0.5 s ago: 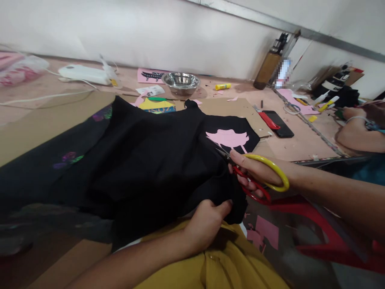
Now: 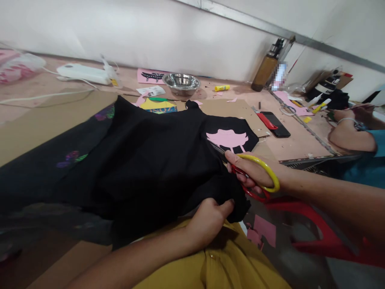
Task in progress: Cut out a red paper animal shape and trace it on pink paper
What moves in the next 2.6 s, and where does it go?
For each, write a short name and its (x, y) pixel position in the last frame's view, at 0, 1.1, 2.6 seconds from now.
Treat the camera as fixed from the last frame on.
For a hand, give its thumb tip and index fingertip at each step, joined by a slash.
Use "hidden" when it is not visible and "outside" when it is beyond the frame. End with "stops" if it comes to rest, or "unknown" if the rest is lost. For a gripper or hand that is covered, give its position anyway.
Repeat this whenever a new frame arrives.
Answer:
scissors with yellow and red handles: (241, 168) (228, 160) (222, 133)
large black fabric: (161, 169) (154, 172) (148, 175)
left hand: (238, 202)/(225, 219) (235, 214)/(221, 230) (227, 209)/(225, 213)
right hand: (222, 150)/(232, 174) (211, 133)/(218, 160) (215, 112)/(210, 134)

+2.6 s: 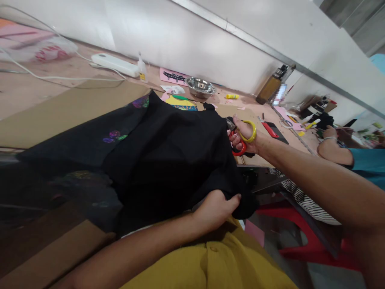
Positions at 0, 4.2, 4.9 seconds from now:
scissors with yellow and red handles: (239, 133) (254, 120) (254, 120)
right hand: (235, 115)/(229, 132) (233, 179)/(225, 174) (235, 148)/(235, 153)

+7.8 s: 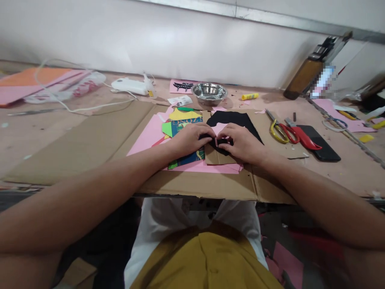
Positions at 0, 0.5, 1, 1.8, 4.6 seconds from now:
pink paper animal cutout: (221, 128) (222, 128) (222, 128) (229, 132) (229, 132)
red utility knife: (306, 138) (306, 138) (306, 138) (296, 131) (290, 131)
right hand: (220, 145)/(217, 145) (216, 144)/(215, 148) (219, 141)/(217, 145) (295, 131)/(299, 126) unknown

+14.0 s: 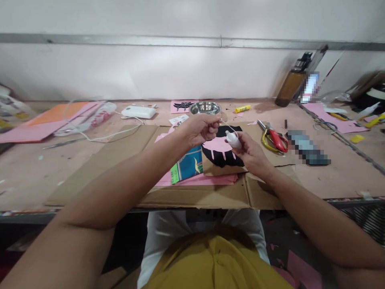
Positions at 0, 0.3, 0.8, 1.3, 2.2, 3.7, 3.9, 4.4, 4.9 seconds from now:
small white glue bottle: (233, 140) (241, 129) (256, 126) (250, 135) (237, 146) (223, 152) (220, 150) stops
left hand: (223, 120)/(217, 124) (231, 137)/(227, 139) (220, 143)/(220, 143) (212, 156)/(213, 157) (212, 159)/(213, 161) (212, 155)/(213, 158) stops
right hand: (230, 150)/(228, 138) (234, 144)/(233, 126) (253, 133)/(255, 123) (245, 142)/(249, 134) (236, 156)/(236, 144) (225, 157)/(219, 151) (224, 153)/(216, 146) (217, 153)/(217, 147) (218, 153)/(219, 150)

